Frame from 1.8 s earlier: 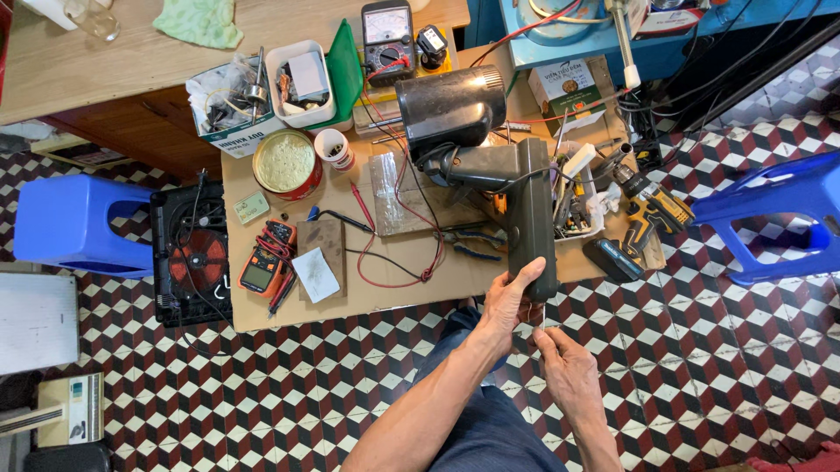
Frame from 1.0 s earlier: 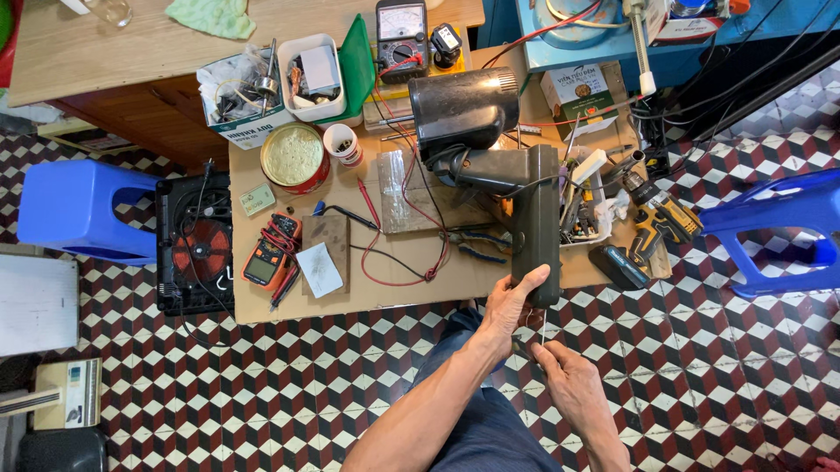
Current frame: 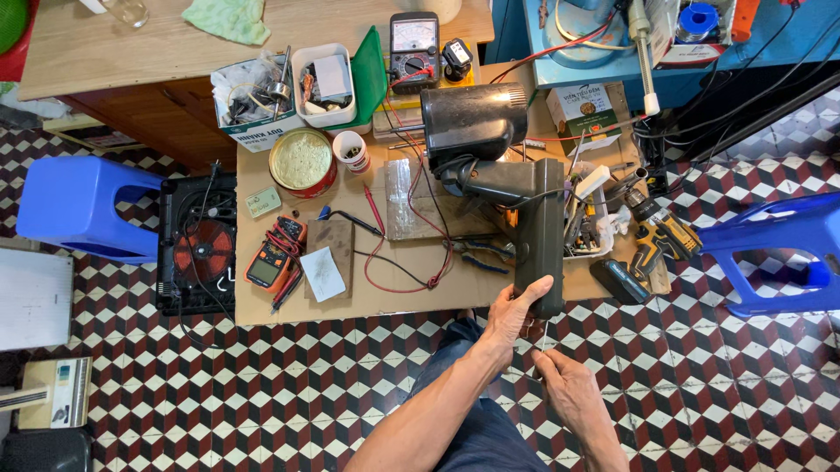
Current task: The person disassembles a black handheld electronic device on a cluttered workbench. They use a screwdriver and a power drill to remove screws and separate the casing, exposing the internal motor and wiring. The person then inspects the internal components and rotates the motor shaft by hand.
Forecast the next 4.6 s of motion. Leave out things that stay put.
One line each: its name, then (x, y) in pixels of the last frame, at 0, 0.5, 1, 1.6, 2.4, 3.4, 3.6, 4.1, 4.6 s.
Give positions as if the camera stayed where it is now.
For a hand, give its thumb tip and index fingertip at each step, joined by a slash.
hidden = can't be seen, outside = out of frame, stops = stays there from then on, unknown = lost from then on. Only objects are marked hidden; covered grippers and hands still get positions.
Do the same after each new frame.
black motor appliance with stand and base: (517, 185) (513, 188) (511, 186) (518, 206) (487, 205) stops
black vented motor cover: (472, 119) (470, 124) (467, 122) (472, 140) (446, 153) stops
black power plug with cord: hidden hidden hidden hidden outside outside outside outside (655, 210)
left hand: (545, 282)/(540, 294) (546, 288)/(538, 297) (543, 284)/(531, 290) (539, 294)/(529, 299) (550, 214)/(535, 224) outside outside outside (650, 224)/(623, 215)
right hand: (539, 353)/(535, 368) (535, 342)/(530, 362) (539, 343)/(538, 343) (558, 301)/(552, 298) (678, 221)/(666, 227) outside outside outside unknown

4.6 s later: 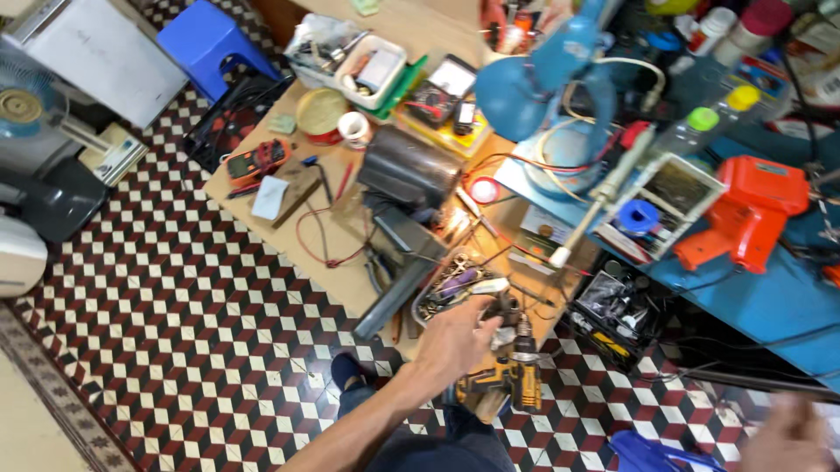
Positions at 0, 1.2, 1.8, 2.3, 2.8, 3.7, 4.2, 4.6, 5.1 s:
black motor appliance with stand and base: (409, 236) (409, 236) (434, 180) (438, 196) (448, 225) (503, 229) (499, 212) (487, 217) (498, 237)
black vented motor cover: (409, 168) (409, 168) (439, 134) (442, 147) (453, 175) (499, 150) (471, 142) (454, 146) (461, 179)
left hand: (500, 321)/(493, 301) (339, 152)/(343, 135) (395, 153)/(403, 100) (406, 158)/(431, 110) (462, 130)/(463, 147) (443, 148)/(521, 100) (425, 146)/(479, 102) (420, 132)/(471, 114) (468, 126)/(477, 154)

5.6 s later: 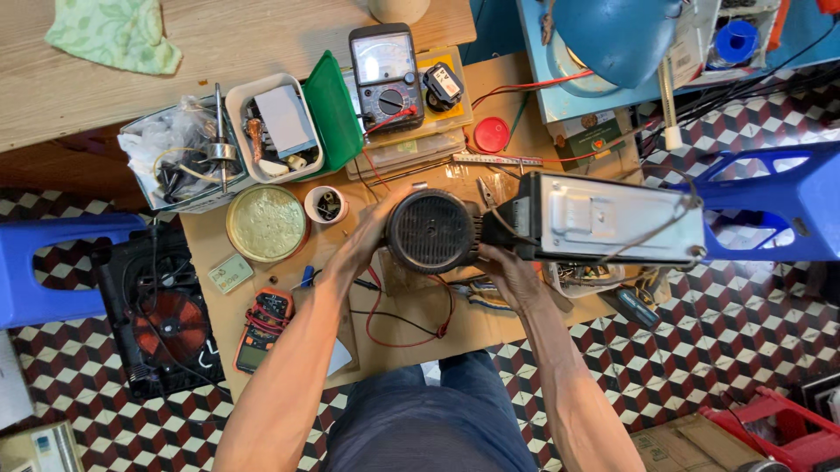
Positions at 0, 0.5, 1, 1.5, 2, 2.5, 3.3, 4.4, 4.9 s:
black motor appliance with stand and base: (538, 220) (535, 216) (537, 219) (563, 228) (555, 223) (553, 218) (524, 218) (554, 174) (560, 167)
black vented motor cover: (432, 231) (449, 243) (435, 242) (427, 240) (426, 241) (431, 235) (422, 238) (472, 244) (489, 242)
left hand: (403, 188)/(422, 195) (458, 252)/(415, 198) (437, 250)/(391, 201) (431, 250)/(376, 202) (426, 248)/(376, 202) (432, 240)/(384, 198) (426, 239)/(379, 202) (468, 249)/(422, 215) (516, 275)/(438, 213)
right hand: (487, 248)/(482, 241) (483, 248)/(472, 244) (550, 302)/(544, 281) (596, 281)/(616, 246) (556, 273)/(583, 243) (699, 211)/(687, 184) (661, 301)/(650, 295) (594, 189)/(568, 173) (607, 173)/(579, 164)

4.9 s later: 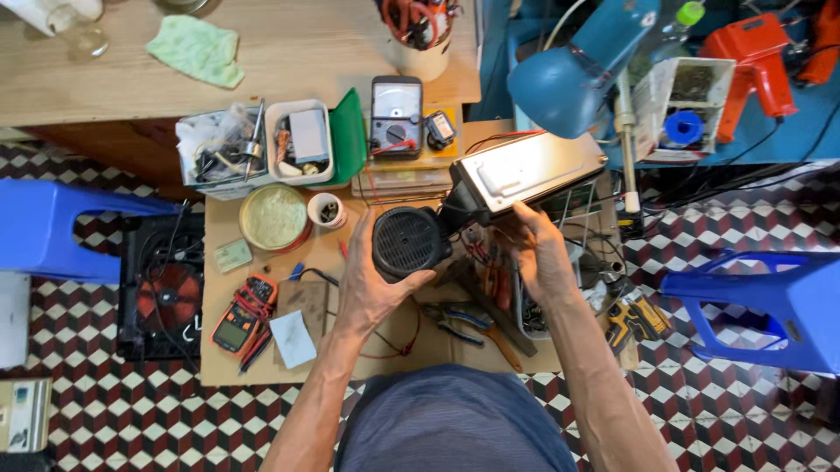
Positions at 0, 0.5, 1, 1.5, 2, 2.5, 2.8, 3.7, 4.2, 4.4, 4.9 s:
black motor appliance with stand and base: (479, 194) (483, 197) (468, 200) (462, 197) (509, 201) (512, 211) (512, 210) (513, 172) (523, 166) (518, 167) (516, 164)
black vented motor cover: (409, 243) (419, 243) (417, 242) (411, 238) (446, 246) (437, 255) (433, 254) (434, 250) stops
yellow and black cordless drill: (637, 321) (637, 321) (663, 312) (724, 349) (766, 343) (466, 226) (455, 201) (230, 79) (152, 129) (250, 158) (153, 155)
left hand: (429, 276)/(371, 210) (439, 277)/(414, 226) (433, 277)/(413, 238) (422, 272)/(402, 234) (461, 278)/(416, 216) (463, 295)/(411, 216) (460, 295)/(408, 218) (464, 292)/(409, 214) (465, 289)/(411, 212) (466, 287)/(410, 209) (467, 282)/(409, 207)
right hand: (521, 207)/(507, 201) (611, 312)/(601, 316) (619, 332)/(628, 335) (645, 361)/(656, 362) (730, 367)/(731, 354) (566, 329)/(570, 292) (566, 326)/(560, 290) (510, 250)/(489, 212) (486, 266)/(475, 216) (507, 265)/(505, 221) (487, 266)/(479, 215)

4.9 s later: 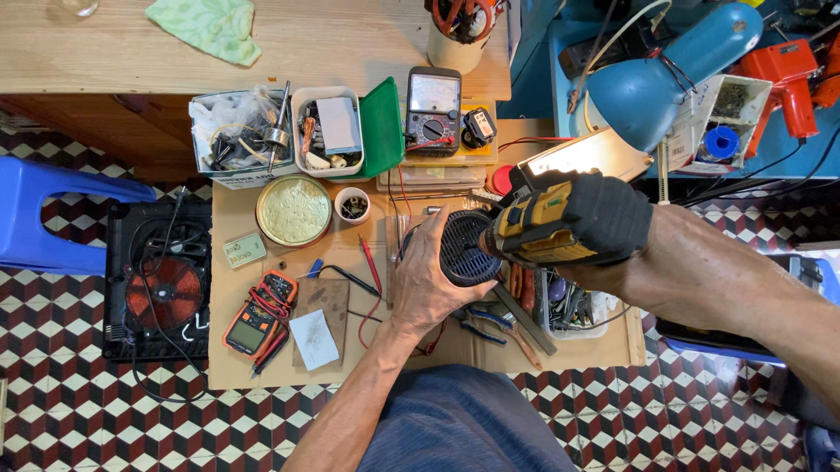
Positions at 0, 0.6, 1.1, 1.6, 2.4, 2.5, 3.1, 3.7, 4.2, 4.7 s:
black motor appliance with stand and base: (541, 167) (542, 235) stops
black vented motor cover: (469, 248) (471, 255) (332, 325) (162, 291) (52, 305) (23, 307) (226, 243) (287, 215) (301, 223) (306, 247)
yellow and black cordless drill: (571, 220) (642, 277) (529, 471) outside (393, 403) (399, 401) (434, 377) (444, 349) (450, 351) (479, 346)
left hand: (494, 285)/(443, 206) (504, 300)/(444, 212) (379, 378)/(285, 315) (192, 293)/(103, 276) (80, 303)/outside (47, 302)/outside (248, 259)/(166, 226) (309, 236)/(251, 186) (309, 251)/(258, 184) (306, 247)/(259, 214)
right hand: (546, 279)/(533, 224) (620, 280)/(600, 218) (531, 311)/(524, 266) (473, 410)/(477, 379) (436, 393)/(436, 385) (440, 392)/(441, 383) (459, 375)/(456, 374) (450, 368)/(465, 361) (452, 371)/(473, 361) (482, 368)/(504, 357)

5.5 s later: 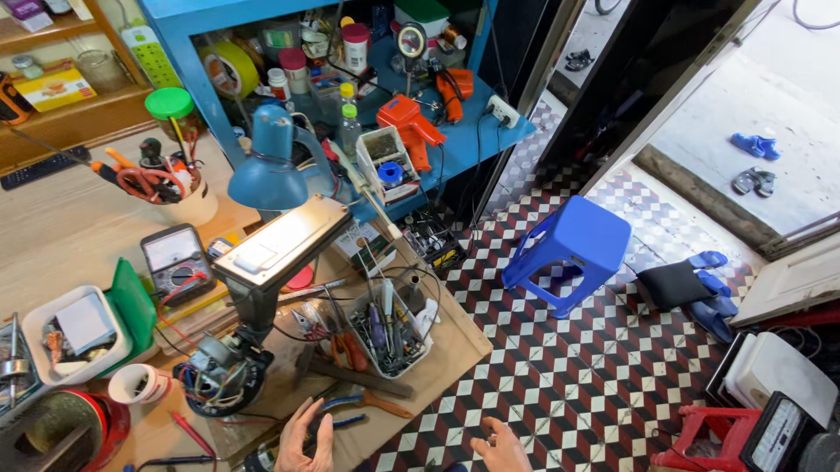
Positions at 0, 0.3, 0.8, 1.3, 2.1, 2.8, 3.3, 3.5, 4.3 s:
black vented motor cover: (46, 439) (46, 439) (46, 439) (46, 439) (46, 439) outside outside outside outside
left hand: (327, 417)/(316, 399) (326, 441)/(316, 431) outside outside outside outside outside outside outside
right hand: (473, 441)/(487, 420) (488, 418)/(497, 398) (380, 414)/(381, 396) (346, 460)/(350, 437) outside outside outside outside outside

